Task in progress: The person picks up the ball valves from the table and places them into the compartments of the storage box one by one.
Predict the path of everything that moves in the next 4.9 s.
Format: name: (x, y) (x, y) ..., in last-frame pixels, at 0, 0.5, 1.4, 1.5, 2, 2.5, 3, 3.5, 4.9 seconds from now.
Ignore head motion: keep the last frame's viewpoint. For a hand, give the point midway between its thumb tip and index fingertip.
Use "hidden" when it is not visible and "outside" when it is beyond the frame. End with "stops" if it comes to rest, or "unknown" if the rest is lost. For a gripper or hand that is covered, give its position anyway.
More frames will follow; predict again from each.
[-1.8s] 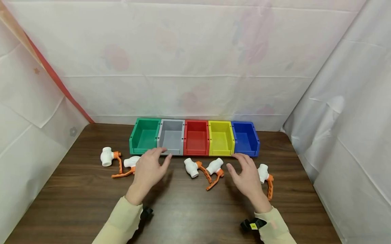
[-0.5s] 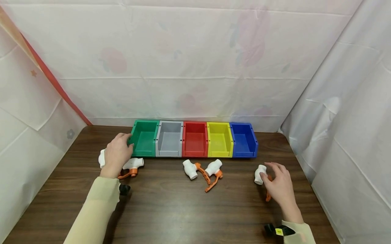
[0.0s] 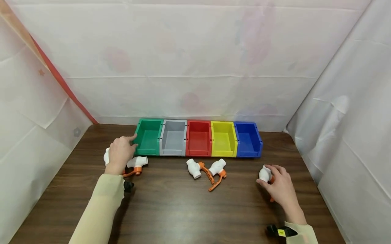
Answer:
white ball valve with orange handle: (266, 175) (265, 175) (266, 175) (266, 175) (266, 168) (266, 155) (263, 144) (257, 138) (248, 138)
right hand: (257, 174) (259, 175) (261, 176) (261, 176) (262, 166) (263, 154) (260, 144) (253, 138) (243, 137)

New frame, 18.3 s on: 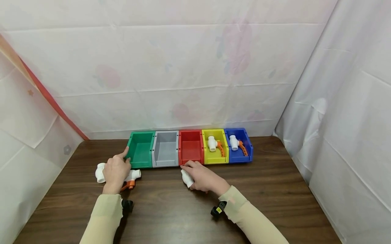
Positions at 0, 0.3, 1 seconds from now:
white ball valve with orange handle: (188, 178) (189, 175) (188, 146)
right hand: (179, 178) (180, 174) (182, 146)

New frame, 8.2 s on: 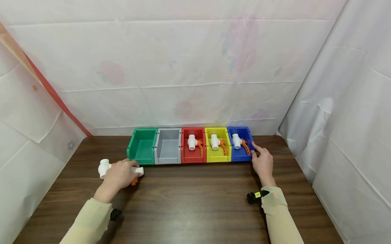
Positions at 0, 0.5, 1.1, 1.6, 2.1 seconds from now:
white ball valve with orange handle: (136, 174) (136, 174) (138, 168) (145, 160) (149, 145)
left hand: (133, 172) (136, 173) (138, 166) (142, 153) (143, 139)

